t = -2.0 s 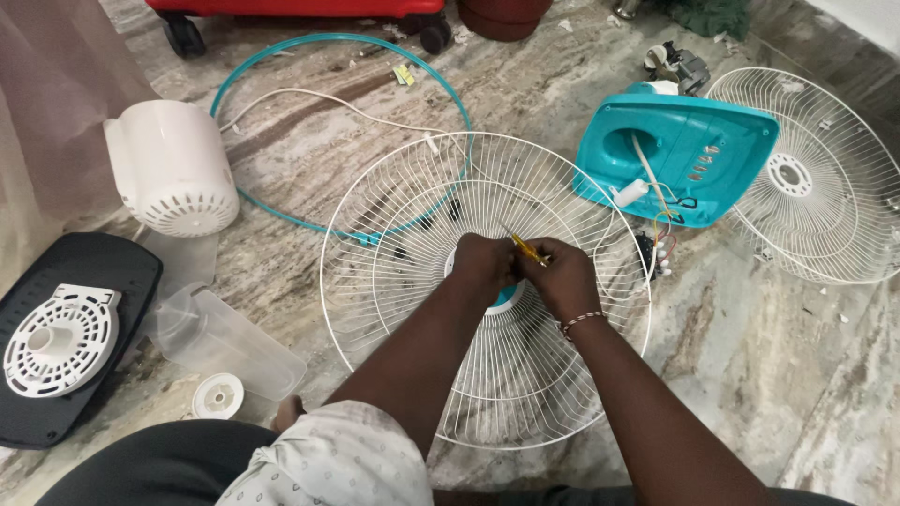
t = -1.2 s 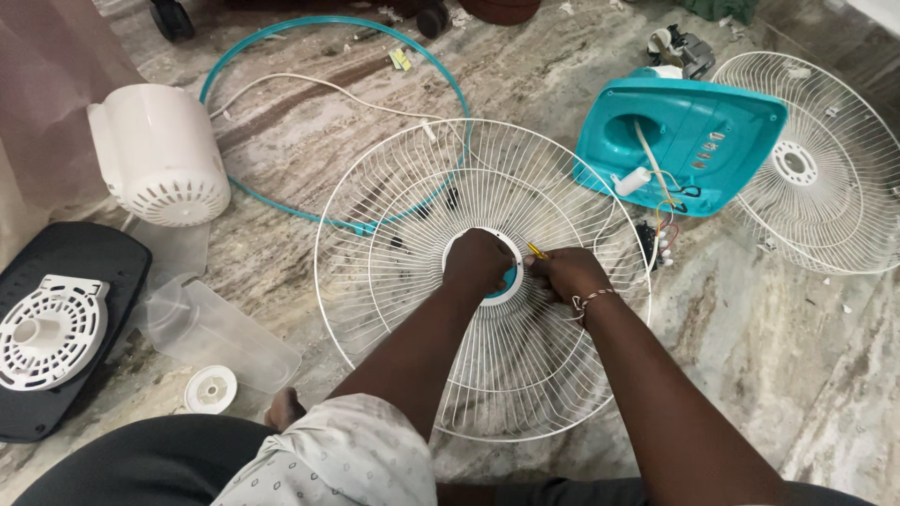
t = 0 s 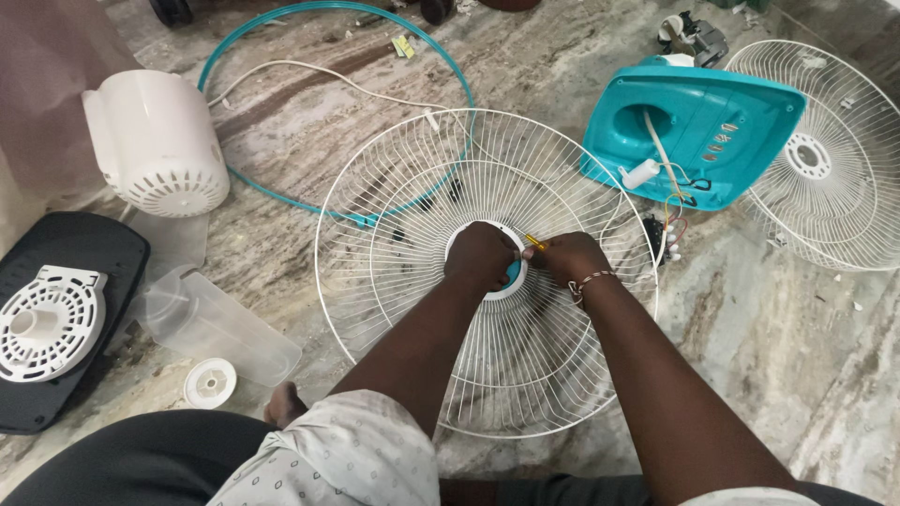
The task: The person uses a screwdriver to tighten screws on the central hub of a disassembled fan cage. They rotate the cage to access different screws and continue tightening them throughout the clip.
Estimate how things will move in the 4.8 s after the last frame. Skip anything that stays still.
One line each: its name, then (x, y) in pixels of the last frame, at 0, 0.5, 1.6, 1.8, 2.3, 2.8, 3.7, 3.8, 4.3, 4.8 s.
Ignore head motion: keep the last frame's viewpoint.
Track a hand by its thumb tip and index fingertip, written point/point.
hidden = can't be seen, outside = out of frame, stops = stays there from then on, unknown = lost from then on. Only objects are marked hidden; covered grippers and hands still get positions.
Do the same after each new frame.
small yellow screwdriver: (534, 243) (537, 241) (555, 252) (552, 260) (549, 257) (548, 256) (542, 252) stops
left hand: (516, 252)/(516, 256) (521, 256)/(514, 254) (525, 270)/(513, 261) stops
right hand: (524, 255)/(540, 262) (522, 254)/(530, 262) (569, 252)/(573, 253) (564, 258)/(569, 261) (561, 254)/(564, 261) (560, 254)/(564, 261) (548, 251)/(559, 245) stops

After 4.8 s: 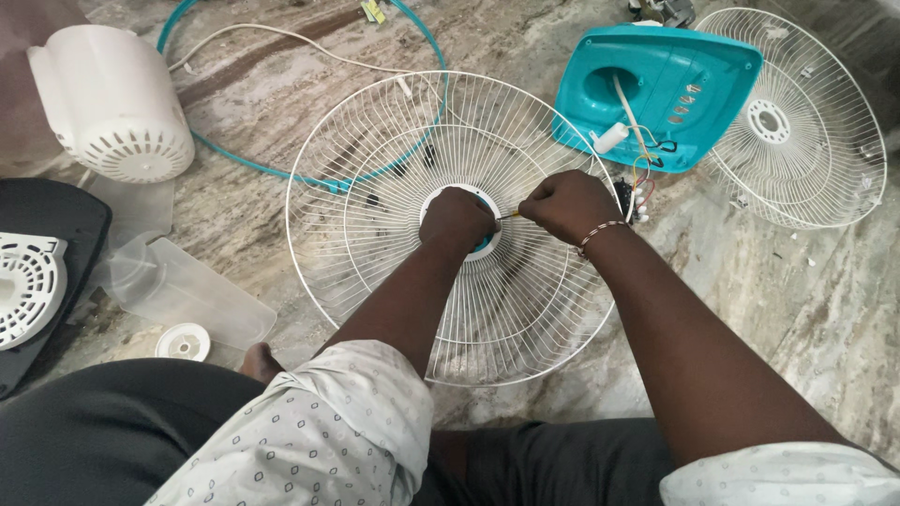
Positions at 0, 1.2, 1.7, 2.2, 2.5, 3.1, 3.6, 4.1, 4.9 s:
left hand: (499, 232)/(484, 221) (503, 217)/(494, 211) (497, 224)/(497, 214) (504, 228)/(496, 213) (502, 212)/(495, 209) (497, 218)/(495, 204) (505, 215)/(499, 208) (509, 231)/(500, 213) (510, 215)/(495, 207)
right hand: (521, 212)/(536, 210) (501, 224)/(515, 205) (494, 194)/(515, 194) (510, 208)/(522, 204) (497, 213)/(525, 201) (504, 202)/(518, 199) (501, 219)/(531, 198) (501, 208)/(524, 196) (503, 206)/(509, 196)

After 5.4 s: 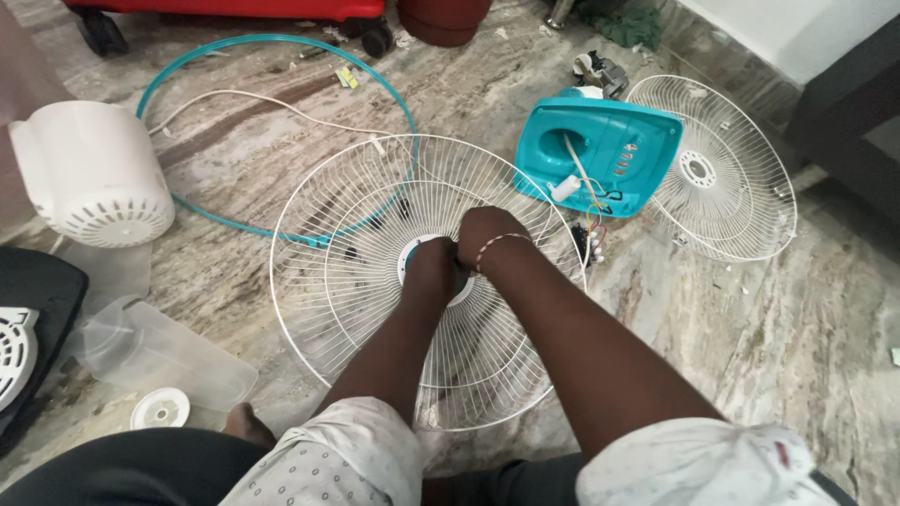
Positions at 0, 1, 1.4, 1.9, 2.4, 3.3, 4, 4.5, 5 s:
small yellow screwdriver: hidden (463, 251) (472, 260) (472, 255) (481, 245) (469, 252) (482, 244) (484, 253) (485, 255)
left hand: (472, 261)/(459, 255) (466, 283)/(461, 258) (466, 282)/(464, 264) (476, 272)/(467, 256) (469, 268)/(470, 258) (472, 295)/(462, 264) stops
right hand: (467, 257)/(476, 247) (465, 252)/(458, 251) (474, 249)/(492, 248) (478, 247)/(479, 247) (473, 216)/(498, 249) (478, 244)/(473, 247) (484, 233)/(497, 233) (492, 250)/(497, 246) (495, 252)/(499, 248)

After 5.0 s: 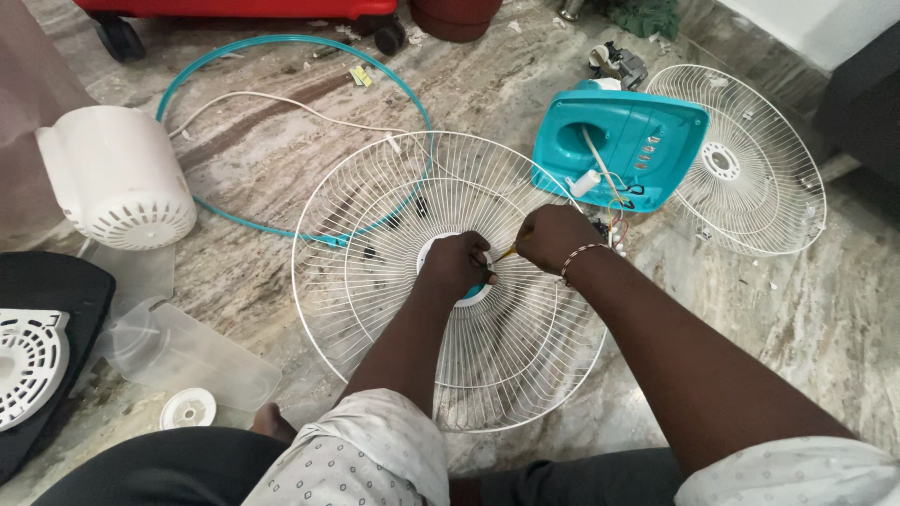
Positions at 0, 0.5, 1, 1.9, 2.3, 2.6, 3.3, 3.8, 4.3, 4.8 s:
left hand: (494, 285)/(485, 250) (493, 282)/(486, 249) (495, 283)/(487, 249) (489, 263)/(488, 254) (493, 286)/(487, 251) (494, 288)/(488, 252) (494, 288)/(488, 250) (493, 288)/(484, 256) (497, 286)/(487, 244) (503, 272)/(488, 249)
right hand: (519, 247)/(524, 243) (513, 245)/(518, 242) (506, 238)/(501, 239) (493, 246)/(508, 248) (502, 246)/(503, 242) (512, 247)/(496, 252) (508, 247)/(518, 246) (493, 246)/(497, 244) (490, 263)/(489, 255) (486, 270)/(480, 263)

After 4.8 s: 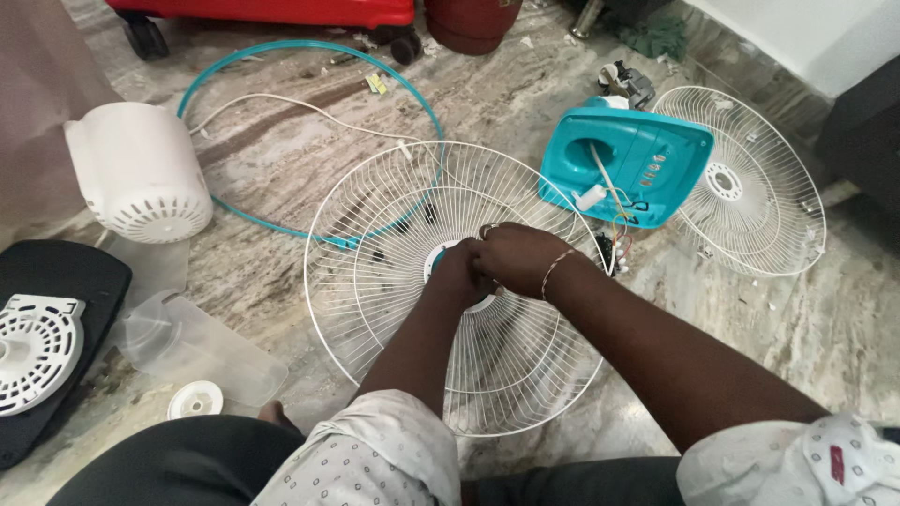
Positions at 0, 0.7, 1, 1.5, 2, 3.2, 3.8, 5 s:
white wire fan cage with teal hub: (461, 278) (462, 279) (463, 275) (470, 265) (477, 269) (479, 268) (469, 277) (457, 284)
small yellow screwdriver: hidden (555, 257) (577, 230) (657, 203) (654, 209) (647, 197) (613, 233) (451, 288)
left hand: (507, 280)/(493, 258) (503, 286)/(486, 279) (505, 281)/(484, 281) (510, 265)/(494, 260) (437, 253)/(435, 239) (450, 264)/(449, 242) (443, 267)/(445, 253) (436, 268)/(442, 250)
right hand: (490, 277)/(485, 270) (555, 259)/(563, 253) (565, 228)/(573, 218) (642, 214)/(631, 229) (637, 219)/(627, 230) (637, 212)/(643, 228) (606, 245)/(621, 261) (472, 300)/(453, 284)

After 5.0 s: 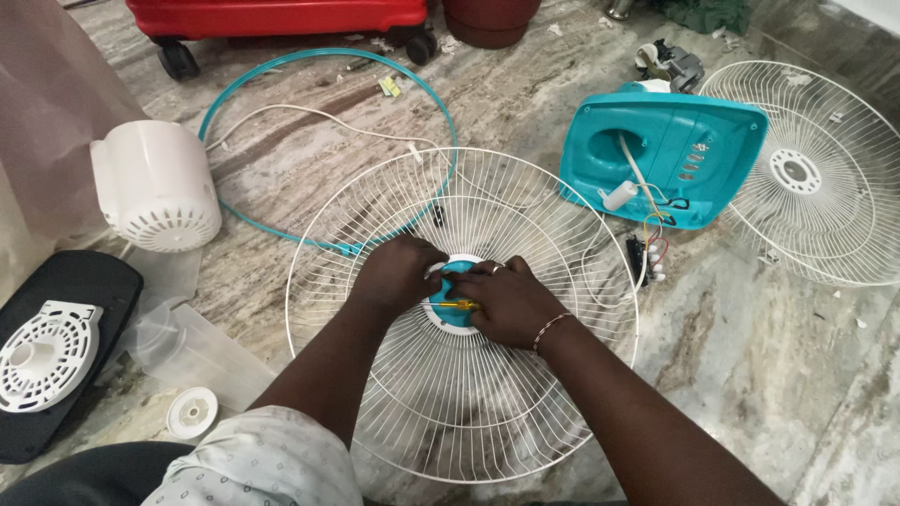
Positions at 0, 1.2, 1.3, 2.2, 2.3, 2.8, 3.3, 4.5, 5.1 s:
small yellow screwdriver: (454, 305) (456, 305) (453, 303) (480, 248) (481, 253) (473, 267) (476, 266) (471, 265) (449, 258)
right hand: (476, 319)/(457, 300) (475, 318)/(453, 277) (473, 316)/(452, 276) (486, 267)/(500, 249) (484, 266)/(490, 250) (475, 272)/(478, 262) (479, 274)/(482, 266) (471, 271)/(475, 265) (459, 253)/(461, 251)

